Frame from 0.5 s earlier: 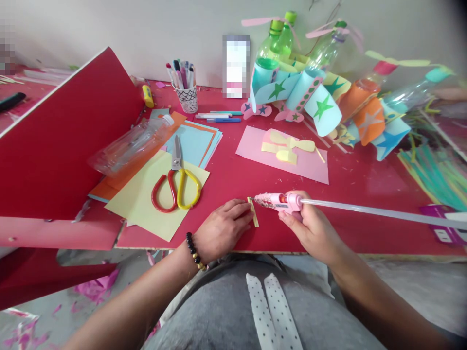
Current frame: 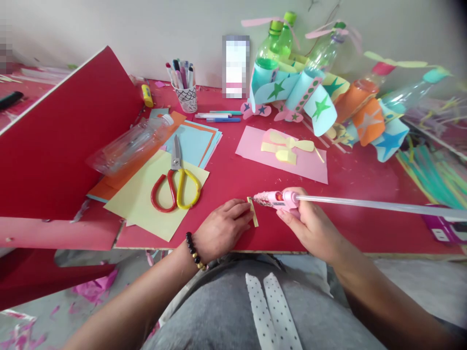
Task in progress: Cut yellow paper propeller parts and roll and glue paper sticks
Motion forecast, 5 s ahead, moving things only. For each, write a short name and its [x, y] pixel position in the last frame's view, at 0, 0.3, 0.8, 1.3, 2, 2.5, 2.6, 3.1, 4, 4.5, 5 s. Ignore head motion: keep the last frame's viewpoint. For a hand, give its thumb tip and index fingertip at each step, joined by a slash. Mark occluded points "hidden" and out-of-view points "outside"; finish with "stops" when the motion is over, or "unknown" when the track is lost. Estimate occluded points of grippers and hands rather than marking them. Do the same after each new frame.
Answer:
pink hot glue gun: [281, 199] [281, 197] [282, 205] [285, 212] [289, 226] [289, 223] [287, 220] [281, 207] [279, 206] [288, 226] [325, 203]
right hand: [283, 209]/[282, 200] [281, 208]/[281, 196] [285, 215]/[283, 203] [289, 222]/[285, 208] [295, 237]/[289, 220] [293, 235]/[288, 218] [291, 233]/[287, 215] [285, 218]/[282, 204] [283, 218]/[280, 204] [294, 238]/[287, 220] [320, 219]/[328, 212]

